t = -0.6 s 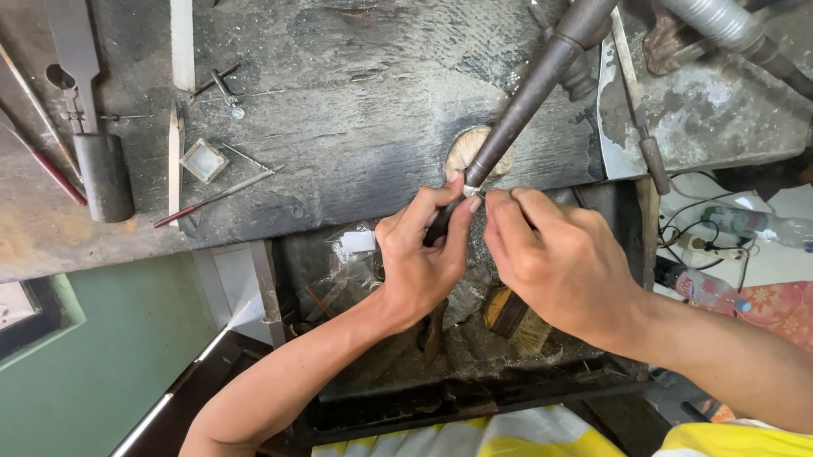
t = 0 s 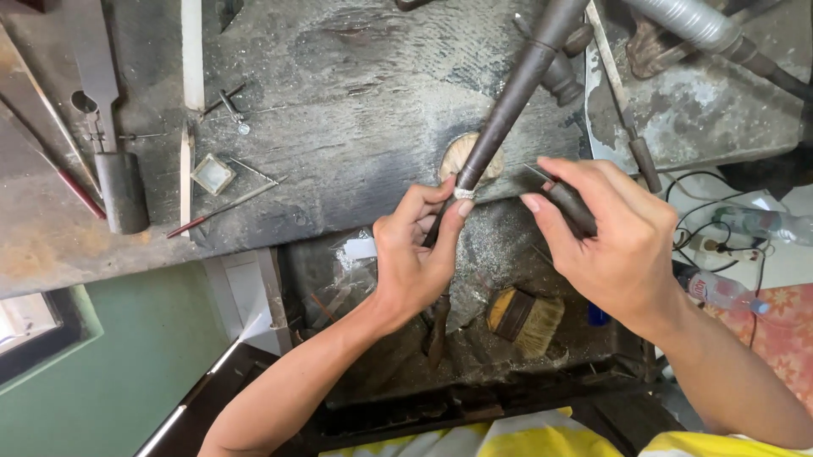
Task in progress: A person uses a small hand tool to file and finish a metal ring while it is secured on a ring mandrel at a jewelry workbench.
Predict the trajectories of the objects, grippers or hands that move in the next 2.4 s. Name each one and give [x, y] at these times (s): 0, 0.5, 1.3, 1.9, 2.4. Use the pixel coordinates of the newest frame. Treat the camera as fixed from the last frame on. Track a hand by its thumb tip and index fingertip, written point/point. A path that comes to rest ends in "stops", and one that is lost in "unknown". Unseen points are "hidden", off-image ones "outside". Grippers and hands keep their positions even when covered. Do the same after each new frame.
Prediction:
long tapered steel ring mandrel: [511, 104] [501, 105] [504, 101] [518, 167] [437, 251]
silver ring: [464, 193] [462, 190] [461, 192] [441, 235] [459, 262]
small dark-handled pointed hand tool: [565, 201] [541, 250] [532, 252] hidden hidden
left hand: [466, 209]/[455, 207] [461, 206]/[455, 200] [457, 201]/[460, 195] [452, 258]/[433, 246] [443, 268]/[443, 230]
right hand: [530, 192]/[544, 165] [530, 256]/[525, 233] [527, 255]/[525, 245] [565, 158]/[523, 146] [525, 311]/[573, 294]

